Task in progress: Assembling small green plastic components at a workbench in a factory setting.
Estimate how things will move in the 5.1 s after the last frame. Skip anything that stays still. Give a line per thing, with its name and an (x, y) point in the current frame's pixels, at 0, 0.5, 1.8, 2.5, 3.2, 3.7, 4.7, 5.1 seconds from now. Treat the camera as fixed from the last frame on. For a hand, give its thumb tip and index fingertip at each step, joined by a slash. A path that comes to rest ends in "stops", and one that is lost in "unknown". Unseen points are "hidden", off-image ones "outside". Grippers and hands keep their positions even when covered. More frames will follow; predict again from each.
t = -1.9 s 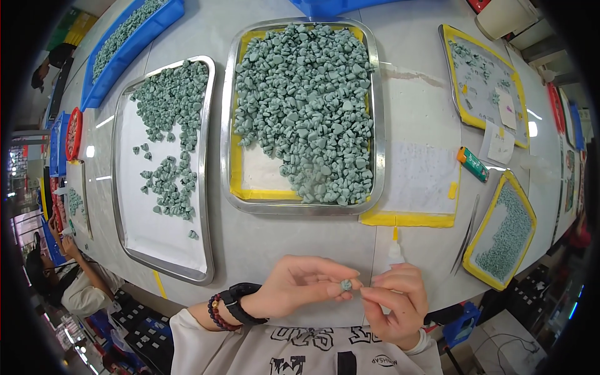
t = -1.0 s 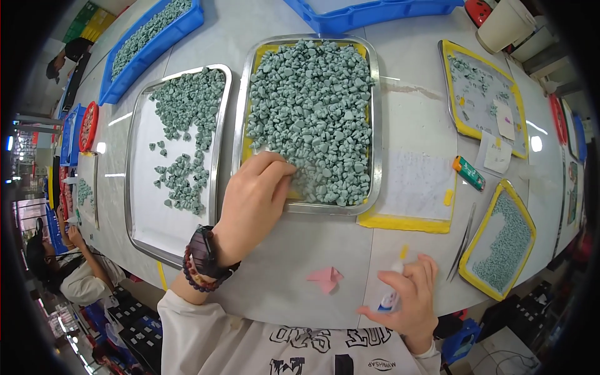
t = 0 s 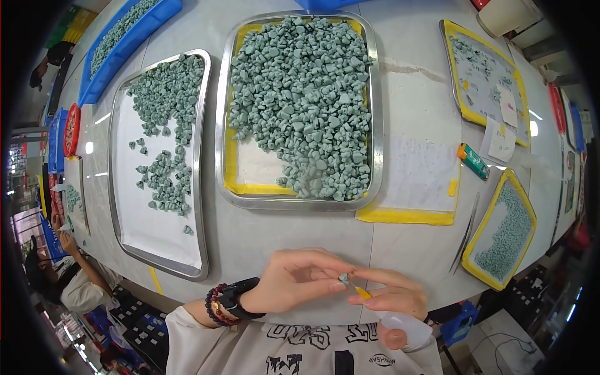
white glue bottle with yellow nozzle: (401, 325) (404, 322) (387, 263) stops
small green plastic piece: (343, 278) (344, 279) (333, 277) (349, 295) (349, 291) (349, 290) (347, 289) hidden
left hand: (334, 288)/(349, 266) (336, 289)/(347, 270) (328, 281)/(332, 268) (340, 299)/(354, 285) (341, 302)/(360, 285) (336, 296)/(356, 285) (335, 292)/(353, 282) (334, 288)/(353, 280)
right hand: (401, 342)/(370, 298) (391, 338)/(368, 298) (475, 260)/(481, 257) (410, 298)/(414, 298) (361, 295)/(371, 292) (354, 291)/(363, 292) (360, 293)/(363, 290) (356, 291)/(361, 287)

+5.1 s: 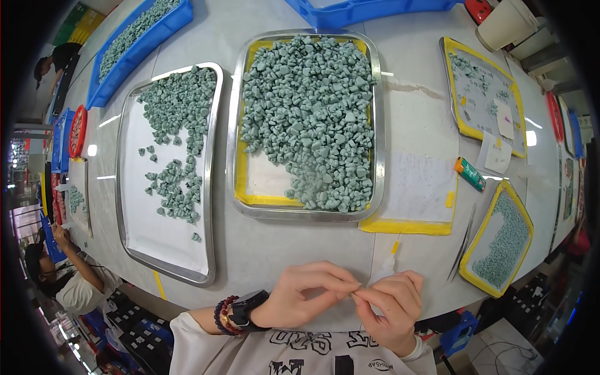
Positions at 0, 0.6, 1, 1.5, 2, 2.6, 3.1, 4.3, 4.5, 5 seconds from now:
white glue bottle with yellow nozzle: (385, 268) (380, 281) (410, 324) (407, 335) (401, 324) (404, 327) (406, 308) (397, 260) stops
small green plastic piece: hidden hidden hidden (348, 280) (345, 283) (345, 284) (329, 281) (351, 295) (353, 299) (348, 289)
left hand: (337, 293)/(356, 286) (272, 204)/(281, 193) (277, 198)/(281, 194) (339, 284)/(349, 273) (338, 291)/(349, 273) (337, 293)/(350, 275) (326, 288)/(338, 274) (340, 302)/(354, 285) (343, 307)/(358, 292) (340, 300)/(353, 285)
right hand: (357, 297)/(362, 292) (362, 302)/(380, 268) (375, 320)/(405, 303) (379, 346)/(376, 312) (392, 340)/(373, 301) (389, 343)/(375, 306) (379, 309)/(392, 281) (381, 305)/(378, 306) (371, 301)/(365, 298) (367, 302)/(358, 294)

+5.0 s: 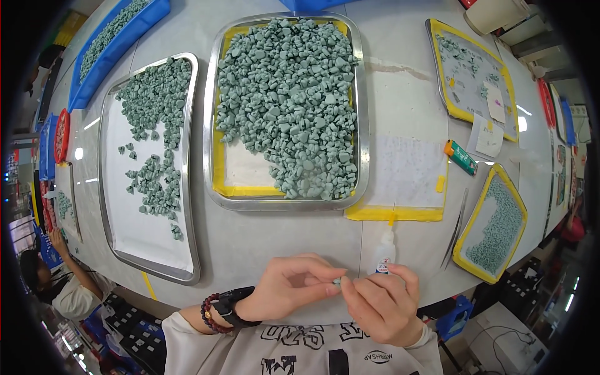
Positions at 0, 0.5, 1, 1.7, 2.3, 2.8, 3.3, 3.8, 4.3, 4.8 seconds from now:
white glue bottle with yellow nozzle: (385, 252) (385, 252) (385, 252) (385, 252) (378, 264) (399, 304) (393, 330) (389, 324) stops
small green plastic piece: hidden hidden hidden hidden hidden (300, 269) (329, 277) stops
left hand: (329, 293)/(341, 277) (330, 294)/(344, 281) (326, 292)/(342, 280) (309, 282)/(325, 271) (263, 184)/(268, 172) (292, 271)/(288, 260) (319, 284)/(327, 271) (322, 286)/(335, 263) (323, 288)/(337, 266) (322, 289)/(332, 269)
right hand: (357, 294)/(347, 287) (349, 292)/(350, 287) (348, 290)/(350, 285) (350, 289)/(355, 283) (368, 286)/(374, 253) (358, 326)/(403, 290) (385, 361)/(371, 304) (389, 346)/(359, 299) (374, 339)/(355, 297) (383, 337)/(360, 298)

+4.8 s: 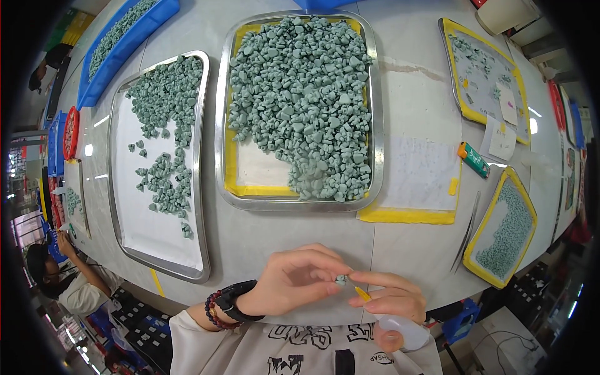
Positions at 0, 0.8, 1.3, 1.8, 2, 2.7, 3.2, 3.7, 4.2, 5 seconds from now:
white glue bottle with yellow nozzle: (401, 327) (398, 256) stops
small green plastic piece: (341, 279) (328, 278) (333, 278) (335, 278) (335, 278) (351, 294) (350, 294) (352, 296) (352, 296) (349, 291)
left hand: (333, 291)/(344, 271) (323, 285)/(331, 271) (326, 285)/(336, 271) (327, 286)/(339, 272) (326, 285)/(339, 272) (342, 298)/(357, 289) (340, 299)/(347, 296) (340, 297)/(347, 295) (341, 296)/(348, 293) (342, 298)/(355, 289)
right hand: (392, 341)/(371, 301) (478, 264)/(483, 261) (473, 258)/(478, 255) (474, 258)/(479, 254) (474, 257)/(478, 254) (369, 301)/(367, 300) (363, 292)/(357, 290) (359, 299)/(359, 296) (357, 297)/(359, 294) (354, 300)/(367, 294)

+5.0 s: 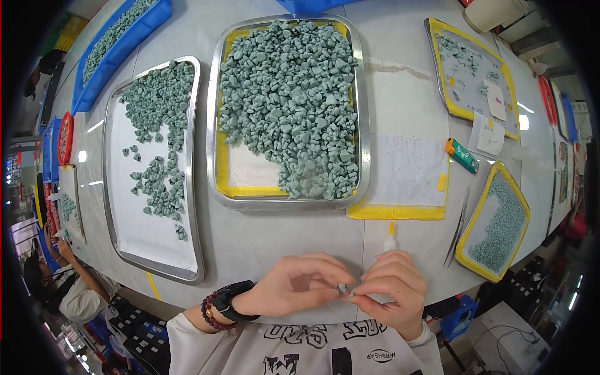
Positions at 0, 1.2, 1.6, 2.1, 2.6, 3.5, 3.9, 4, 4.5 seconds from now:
small green plastic piece: (342, 288) hidden hidden hidden hidden hidden outside outside (384, 333)
left hand: (335, 295)/(348, 286) (329, 301)/(344, 298) (328, 306)/(343, 302) (331, 303)/(344, 295) (341, 348)/(348, 346) outside outside outside (373, 335)/(384, 329)
right hand: (347, 297)/(360, 290) (343, 304)/(361, 294) (343, 310)/(359, 300) (353, 299)/(359, 294) (359, 333)/(358, 336) (358, 361)/(357, 369) outside outside (392, 335)/(398, 334)

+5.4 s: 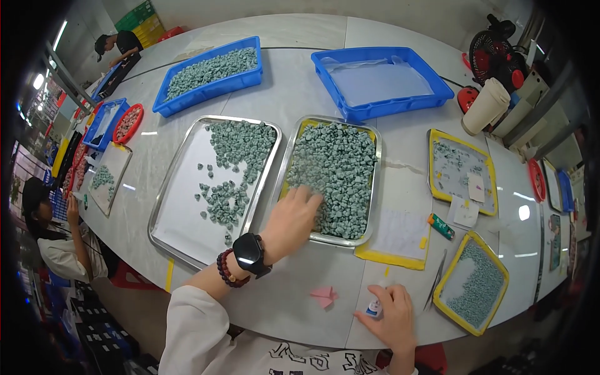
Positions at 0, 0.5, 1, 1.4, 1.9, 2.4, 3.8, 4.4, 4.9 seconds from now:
white glue bottle with yellow nozzle: (377, 300) (415, 330) (382, 315) (389, 326) (368, 330) (368, 326) (379, 291) stops
steel tray with yellow-taped liner, full of green pieces: (331, 180) (331, 180) (329, 183) (319, 206) (318, 211) stops
small green plastic piece: hidden hidden hidden hidden (334, 298) (333, 305) (326, 306) (334, 315) (332, 316)
left hand: (311, 214)/(323, 201) (319, 259)/(330, 249) (314, 245)/(322, 236) (300, 268)/(309, 257) (328, 306)/(339, 294) (323, 312)/(333, 297) (324, 308)/(326, 300) (328, 319)/(335, 309) (325, 324)/(334, 315)
right hand: (359, 318)/(376, 288) (402, 339)/(415, 310) (364, 319)/(385, 293) (373, 334)/(391, 302) (363, 349)/(351, 312) (368, 338)/(349, 314) (447, 302)/(450, 299) (354, 326)/(355, 321) (346, 327)/(343, 318)

